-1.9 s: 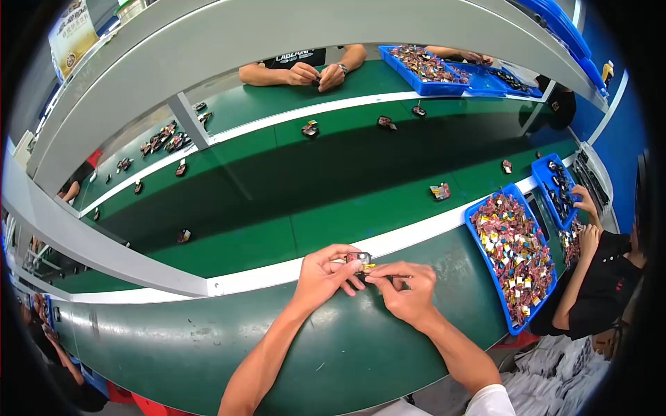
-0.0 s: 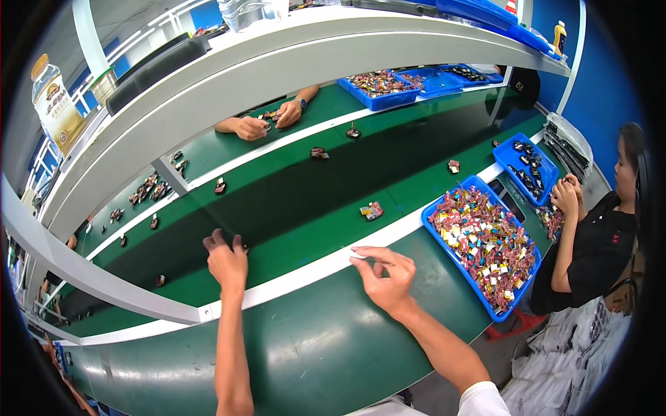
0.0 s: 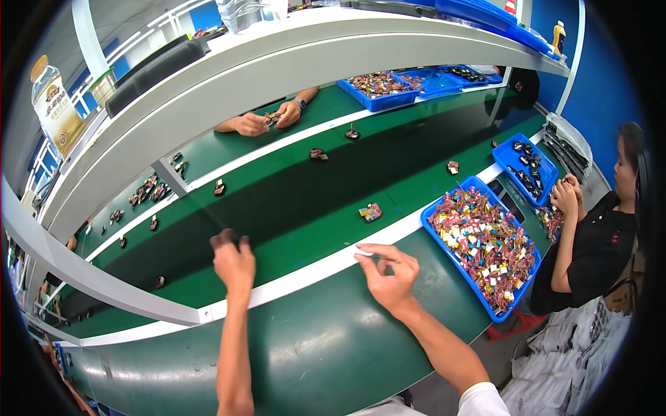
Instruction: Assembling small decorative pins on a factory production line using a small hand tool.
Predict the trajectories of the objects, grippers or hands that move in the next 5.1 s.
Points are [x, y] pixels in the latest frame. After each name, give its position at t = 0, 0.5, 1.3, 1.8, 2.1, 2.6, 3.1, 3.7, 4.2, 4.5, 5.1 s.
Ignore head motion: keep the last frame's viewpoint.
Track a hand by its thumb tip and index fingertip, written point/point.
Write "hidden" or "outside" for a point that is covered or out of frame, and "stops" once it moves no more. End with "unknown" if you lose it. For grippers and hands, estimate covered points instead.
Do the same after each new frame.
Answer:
black tweezers: [370, 255] [398, 235] [392, 237] [381, 240] [377, 247] [363, 259] [353, 274] [350, 274] [352, 274] [357, 270] [358, 269]
small black wired component: [242, 250] [187, 264] stops
small black wired component: [370, 212] [363, 215] [353, 223] [321, 233] [296, 270] [293, 273] [291, 268] [306, 268] [306, 268] [310, 272] [309, 278]
left hand: [247, 237]/[239, 234] [367, 229]/[365, 220] [344, 221]/[338, 232] [319, 231]/[320, 237] [306, 259]/[306, 263] [317, 266]/[316, 270] [305, 260]/[311, 265] [314, 264]/[317, 271] [313, 265]/[315, 271] [318, 265]/[317, 270] [322, 268]/[323, 276]
right hand: [357, 256]/[363, 256] [381, 235]/[388, 229] [377, 239]/[382, 232] [367, 243]/[372, 238] [362, 252]/[368, 244] [350, 266]/[356, 259] [339, 281]/[344, 273] [335, 283]/[338, 274] [336, 282]/[339, 274] [340, 280]/[344, 273] [342, 279]/[346, 272]

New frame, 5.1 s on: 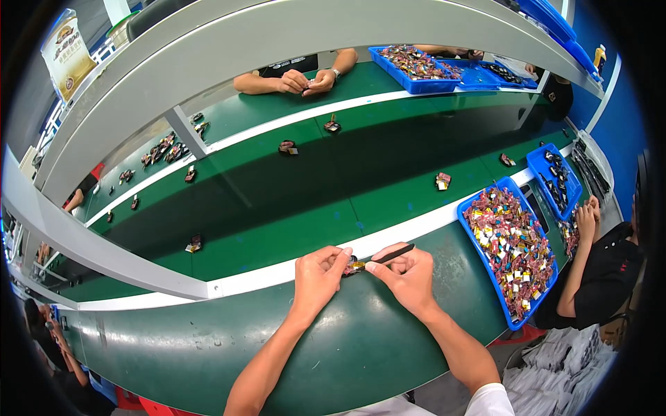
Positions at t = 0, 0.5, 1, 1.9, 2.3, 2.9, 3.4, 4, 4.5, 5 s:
black tweezers: [389, 256] [394, 254] [399, 248] [400, 255] [398, 258] [395, 259] [395, 259] [390, 263] [388, 275] [382, 279]
small black wired component: [353, 265] [357, 257] [358, 252] [358, 253] [358, 257] stops
left hand: [349, 250]/[347, 259] [346, 251]/[355, 248] [349, 256]/[357, 240] [344, 252]/[356, 240] [345, 251]/[357, 243] [346, 253]/[355, 246] [347, 251]/[355, 246] [345, 250]/[352, 246] [353, 254]/[357, 247] [352, 256]/[352, 251]
right hand: [371, 265]/[376, 258] [373, 261]/[379, 255] [382, 252]/[388, 246] [376, 261]/[383, 255] [374, 264]/[380, 258] [372, 265]/[378, 261] [372, 265]/[377, 260] [369, 267]/[374, 263] [370, 272]/[371, 272] [365, 274]/[366, 275]

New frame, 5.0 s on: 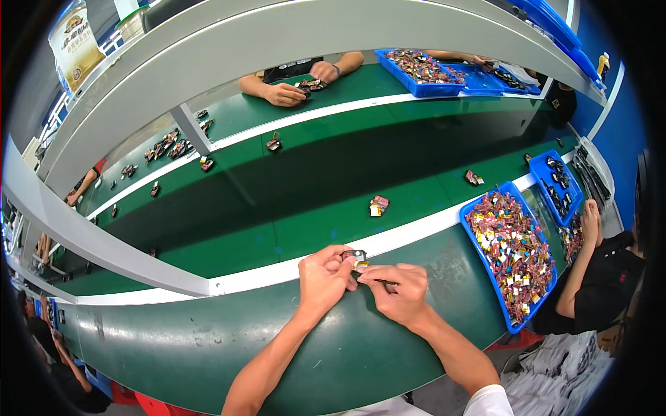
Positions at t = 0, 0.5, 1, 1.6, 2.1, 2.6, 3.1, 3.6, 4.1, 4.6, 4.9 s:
black tweezers: [383, 281] [393, 251] [394, 250] [399, 249] [391, 252] [390, 255] [395, 250] [396, 251] [395, 250] [395, 256] [394, 257]
small black wired component: [357, 262] [284, 216] [190, 246] stops
small black wired component: [379, 206] [379, 206] [366, 218] [352, 231] [353, 254] [354, 253] [360, 254] [363, 255] [363, 256] [361, 255] [357, 254]
left hand: [353, 258]/[354, 252] [266, 202]/[257, 197] [362, 206]/[366, 201] [331, 226]/[332, 224] [343, 242]/[343, 247] [349, 244]/[352, 245] [356, 247]/[357, 247] stops
right hand: [367, 275]/[367, 276] [381, 252]/[386, 247] [381, 250]/[386, 245] [379, 252]/[387, 246] [375, 259]/[381, 252] [374, 260]/[380, 253] [378, 256]/[383, 251] [378, 260]/[381, 254] [379, 256]/[381, 253] [377, 261]/[382, 256] [376, 261]/[381, 257]

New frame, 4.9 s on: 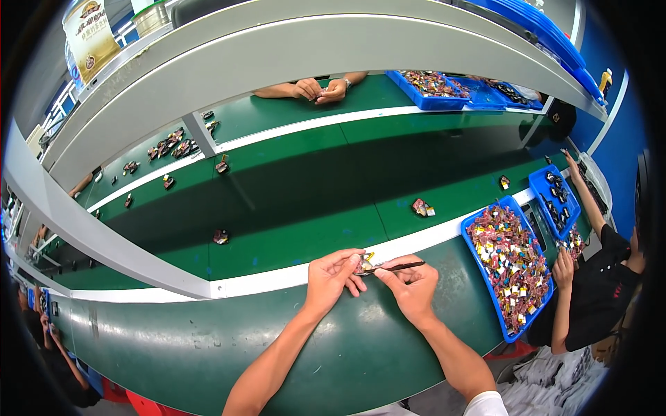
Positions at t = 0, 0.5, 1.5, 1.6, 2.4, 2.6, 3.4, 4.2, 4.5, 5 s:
black tweezers: [398, 266] [398, 267] [394, 272] [394, 272] [387, 275] [385, 272] [376, 276] [397, 261] [395, 262] [400, 259]
small black wired component: [364, 262] [366, 261] [367, 263] [367, 263] [357, 259] [306, 214] [262, 220] stops
small black wired component: [423, 208] [423, 208] [423, 208] [423, 208] [423, 208] [423, 208] [407, 223] [371, 258] stops
left hand: [357, 256]/[365, 252] [360, 260]/[364, 249] [361, 261]/[365, 252] [361, 262]/[365, 252] [343, 248]/[345, 246] [296, 209]/[294, 207] [363, 214]/[358, 214] [355, 254]/[355, 255] stops
right hand: [379, 270]/[385, 266] [380, 269]/[386, 266] [379, 276]/[384, 275] [379, 276]/[383, 275] [374, 274]/[378, 269] [374, 272]/[380, 268] [366, 277]/[372, 274] [380, 266]/[386, 259] stops

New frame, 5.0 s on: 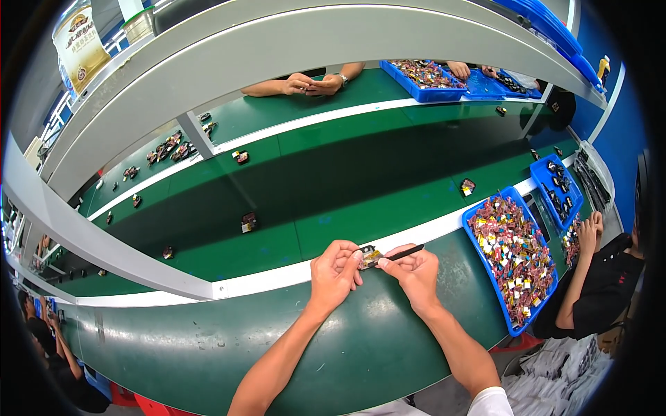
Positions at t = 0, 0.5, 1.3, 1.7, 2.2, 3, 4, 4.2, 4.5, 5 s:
black tweezers: [401, 254] [400, 257] [400, 260] [399, 261] [401, 259] [394, 266] [386, 278] [382, 278] [380, 279] [385, 262]
small black wired component: [369, 256] [370, 257] [368, 258] [369, 257] [371, 257] [366, 258] [367, 259] [367, 259] [365, 258] [271, 215]
left hand: [358, 254]/[358, 250] [359, 253]/[365, 248] [361, 255]/[364, 248] [362, 255]/[365, 246] [362, 257]/[366, 248] [357, 254]/[362, 247] [361, 254]/[364, 250] [361, 255]/[362, 251] [357, 254]/[358, 252] [269, 207]/[266, 204]
right hand: [382, 261]/[387, 255] [380, 263]/[386, 257] [380, 265]/[386, 261] [381, 264]/[386, 261] [382, 263]/[386, 260] [378, 269]/[384, 262] [378, 274]/[378, 275] [377, 274]/[376, 275] [374, 274]/[372, 275] [378, 262]/[383, 262]

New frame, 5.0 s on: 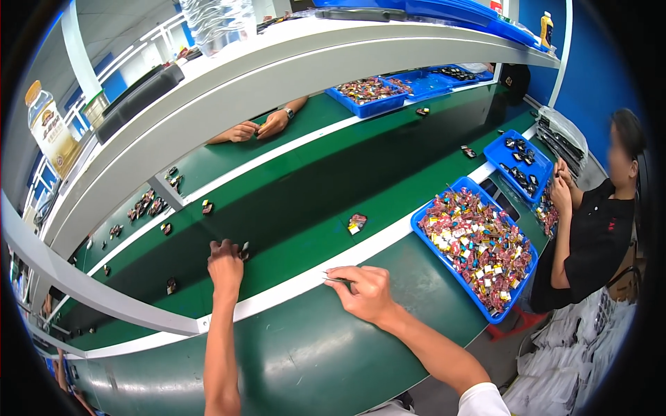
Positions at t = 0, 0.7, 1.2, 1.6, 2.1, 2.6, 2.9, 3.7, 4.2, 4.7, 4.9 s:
black tweezers: [339, 278] [341, 280] [339, 281] [347, 273] [350, 280] stops
small black wired component: [242, 252] [231, 265] stops
small black wired component: [357, 223] [348, 228] [308, 253] [285, 284] [283, 289] [283, 290] [285, 289] [289, 290] [288, 290] [289, 285] [290, 284]
left hand: [238, 245]/[236, 243] [353, 225]/[354, 219] [319, 245]/[315, 245] [305, 276]/[308, 275] [310, 280]/[313, 284] [310, 279]/[314, 279] stops

